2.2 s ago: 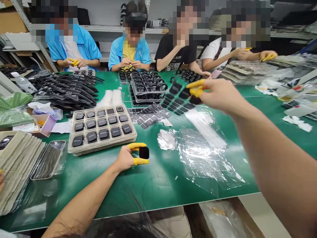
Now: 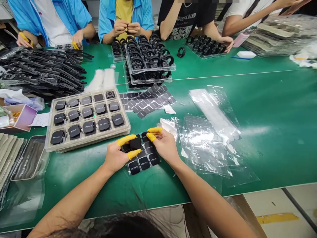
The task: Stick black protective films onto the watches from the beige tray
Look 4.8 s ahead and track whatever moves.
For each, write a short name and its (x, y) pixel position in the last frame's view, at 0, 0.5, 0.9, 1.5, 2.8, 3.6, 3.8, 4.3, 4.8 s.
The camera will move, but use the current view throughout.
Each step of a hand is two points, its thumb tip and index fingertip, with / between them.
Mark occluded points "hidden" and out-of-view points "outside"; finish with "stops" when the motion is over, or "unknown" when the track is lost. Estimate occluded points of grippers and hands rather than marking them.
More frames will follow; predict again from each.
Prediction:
black square smartwatch body: (135, 143) (134, 141) (137, 146) (137, 146) (104, 96) (99, 98) stops
black square smartwatch body: (110, 95) (110, 95) (110, 95) (110, 95) hidden (119, 105) (134, 141) stops
black protective film: (146, 136) (157, 135) (137, 145) (137, 145) hidden hidden hidden hidden hidden
left hand: (139, 151)/(135, 137) (139, 149)/(134, 135) (138, 153)/(138, 138) (138, 153)/(138, 138) (131, 138)/(139, 141) (136, 143)/(137, 138) (141, 151)/(135, 133) stops
right hand: (145, 134)/(148, 132) (159, 132)/(158, 130) (139, 144)/(141, 141) (138, 145)/(141, 141) (104, 95)/(106, 92) (114, 104)/(118, 102) (133, 139)/(136, 137) (148, 133)/(148, 133) (159, 123)/(159, 123)

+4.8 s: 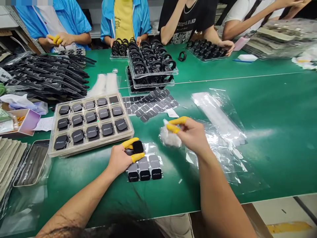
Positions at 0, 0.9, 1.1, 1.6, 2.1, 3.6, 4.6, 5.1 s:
black square smartwatch body: (138, 147) (137, 147) (136, 146) (136, 148) (137, 147) (129, 142) (130, 142) (137, 148)
small white wiping cloth: (170, 135) (145, 134) (143, 134) (135, 140) (155, 133) stops
left hand: (143, 155)/(137, 140) (142, 154)/(138, 141) (142, 155)/(138, 141) (143, 156)/(139, 142) (143, 154)/(136, 139) (137, 148)/(132, 138) (139, 151)/(129, 136) (142, 156)/(138, 140)
right hand: (163, 128)/(163, 128) (145, 138)/(143, 139) (144, 139)/(143, 141) (144, 139)/(144, 139) (162, 131)/(159, 130) (146, 142)/(146, 143) (140, 141)/(142, 140) (142, 146)/(144, 141)

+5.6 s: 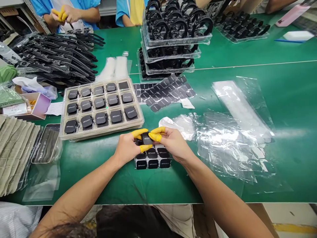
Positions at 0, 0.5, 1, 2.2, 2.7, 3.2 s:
black square smartwatch body: (147, 139) (146, 139) (148, 140) (118, 86) stops
black square smartwatch body: (127, 98) (127, 98) (127, 98) (127, 98) (123, 100) (137, 112)
left hand: (150, 147)/(148, 131) (149, 146)/(147, 131) (152, 149)/(149, 132) (144, 134)/(150, 143) (145, 137)/(149, 146) (145, 136)/(148, 145)
right hand: (148, 138)/(151, 134) (148, 136)/(150, 134) (147, 140)/(149, 128) (127, 101)/(130, 97) (131, 101)/(129, 99) (145, 125)/(138, 124)

